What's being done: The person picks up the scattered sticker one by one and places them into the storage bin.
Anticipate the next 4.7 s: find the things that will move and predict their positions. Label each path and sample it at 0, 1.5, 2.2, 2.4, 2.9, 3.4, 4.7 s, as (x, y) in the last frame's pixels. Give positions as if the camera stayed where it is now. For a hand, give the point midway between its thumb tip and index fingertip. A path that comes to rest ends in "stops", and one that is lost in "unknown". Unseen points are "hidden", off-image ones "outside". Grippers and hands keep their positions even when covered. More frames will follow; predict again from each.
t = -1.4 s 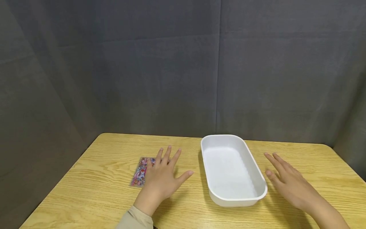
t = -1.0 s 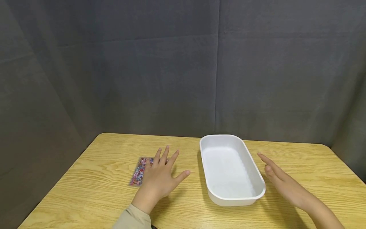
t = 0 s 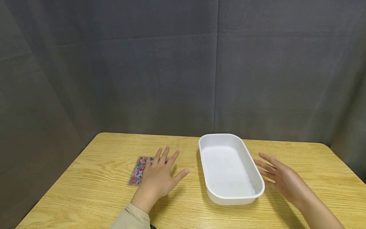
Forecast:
right hand: (258, 152) (252, 168) (253, 167) (253, 168) (252, 169) (252, 169) (251, 174)

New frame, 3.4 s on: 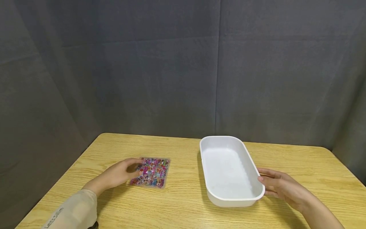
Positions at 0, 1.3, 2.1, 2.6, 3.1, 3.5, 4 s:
clear sticker sheet with pink cartoon logos: (150, 172) (149, 168) (149, 167) (150, 164) (151, 159) (156, 156) (162, 152)
left hand: (147, 163) (148, 169) (147, 167) (147, 163) (149, 157) (154, 156) (160, 152)

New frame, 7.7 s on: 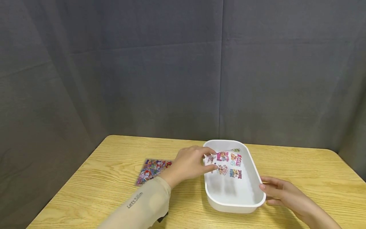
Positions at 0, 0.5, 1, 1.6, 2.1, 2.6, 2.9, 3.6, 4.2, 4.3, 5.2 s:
clear sticker sheet with pink cartoon logos: (224, 162) (227, 168) (228, 170) (231, 173) (227, 187) stops
left hand: (215, 158) (218, 163) (219, 165) (221, 166) (221, 166) (221, 166) (217, 165) (200, 161) (185, 166) (183, 166) (172, 168)

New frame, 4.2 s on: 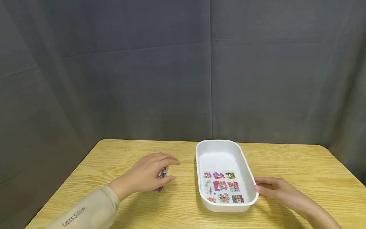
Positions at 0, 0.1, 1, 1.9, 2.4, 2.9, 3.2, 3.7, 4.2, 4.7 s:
clear sticker sheet with cartoon puppies and bones: (160, 175) (160, 175) (160, 175) (160, 175) (160, 175) (160, 175) (160, 175) (149, 175) stops
left hand: (179, 168) (177, 168) (165, 170) (153, 166) (151, 167) (150, 169) (148, 171) stops

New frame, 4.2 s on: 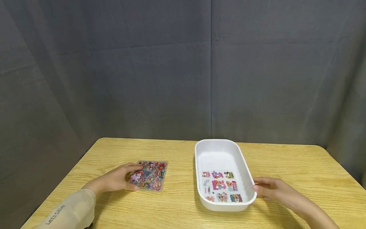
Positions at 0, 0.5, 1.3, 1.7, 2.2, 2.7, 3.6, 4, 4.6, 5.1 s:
clear sticker sheet with cartoon puppies and bones: (148, 174) (148, 174) (148, 170) (151, 166) (160, 161) (168, 159) (177, 154) (183, 152) (194, 150) (204, 153)
left hand: (145, 174) (145, 172) (146, 163) (150, 162) (158, 159) (166, 158) (171, 153) (177, 151) (187, 149) (195, 151)

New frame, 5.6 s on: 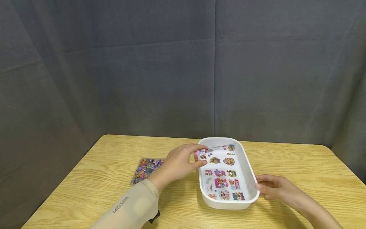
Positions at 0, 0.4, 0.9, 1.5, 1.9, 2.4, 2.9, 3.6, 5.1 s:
clear sticker sheet with cartoon puppies and bones: (216, 155) (220, 160) (222, 164) (221, 170) stops
left hand: (206, 152) (211, 156) (212, 159) (214, 160) (212, 161) (204, 162) (197, 163) (182, 163) (162, 165)

